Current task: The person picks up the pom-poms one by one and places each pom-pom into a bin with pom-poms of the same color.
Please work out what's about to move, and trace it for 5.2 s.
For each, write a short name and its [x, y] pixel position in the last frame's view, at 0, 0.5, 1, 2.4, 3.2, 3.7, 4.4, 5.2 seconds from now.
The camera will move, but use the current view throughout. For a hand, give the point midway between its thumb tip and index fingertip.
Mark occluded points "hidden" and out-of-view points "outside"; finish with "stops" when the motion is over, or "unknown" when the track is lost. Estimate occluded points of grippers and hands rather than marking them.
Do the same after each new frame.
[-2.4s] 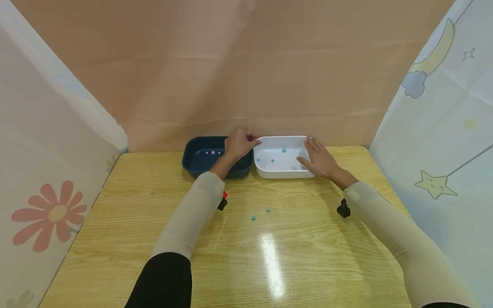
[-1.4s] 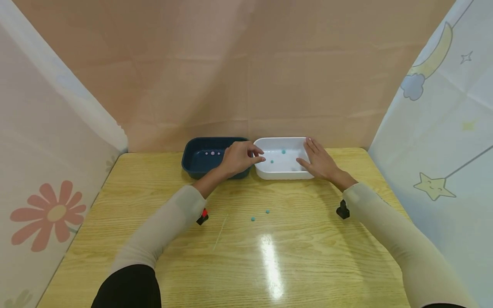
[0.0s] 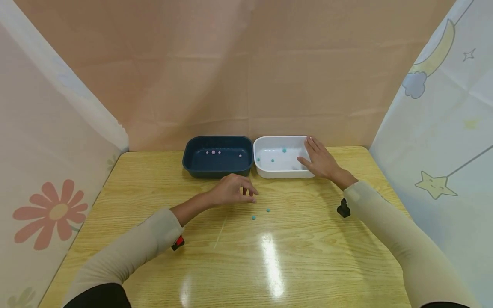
small teal pom-pom: [253, 217] [253, 217] [253, 217] [254, 216] [256, 201] [259, 186] [263, 168] [263, 154]
left hand: [260, 201] [258, 212] [257, 219] [258, 220] [261, 204] [262, 189] [267, 170] [268, 154]

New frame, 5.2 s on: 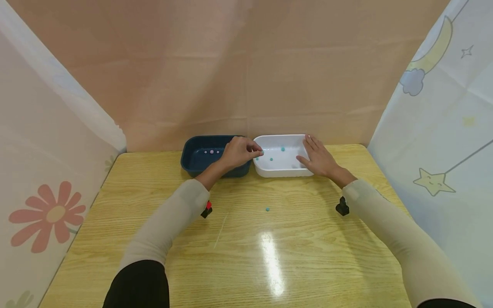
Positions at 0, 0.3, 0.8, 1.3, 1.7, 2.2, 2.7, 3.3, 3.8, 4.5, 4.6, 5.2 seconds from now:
small teal pom-pom: [261, 153] [263, 148] [265, 146] [264, 143] [265, 159] stops
left hand: [266, 153] [267, 148] [269, 145] [266, 142] [266, 141] [266, 142] [271, 143] [272, 150] [275, 160] [273, 178] [273, 182] [271, 196]

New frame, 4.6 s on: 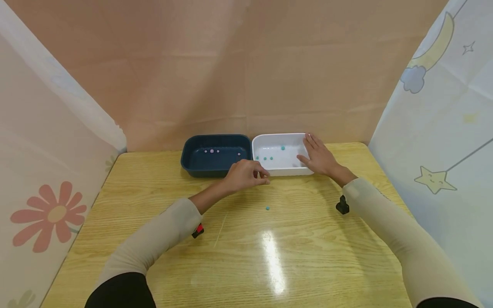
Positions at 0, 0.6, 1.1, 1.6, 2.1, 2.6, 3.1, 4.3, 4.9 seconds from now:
small teal pom-pom: [267, 208] [267, 208] [267, 208] [267, 208] [268, 208] [268, 208] [268, 204] [264, 173] [263, 153]
left hand: [273, 181] [272, 195] [272, 205] [272, 209] [272, 211] [272, 211] [271, 207] [269, 173] [268, 153]

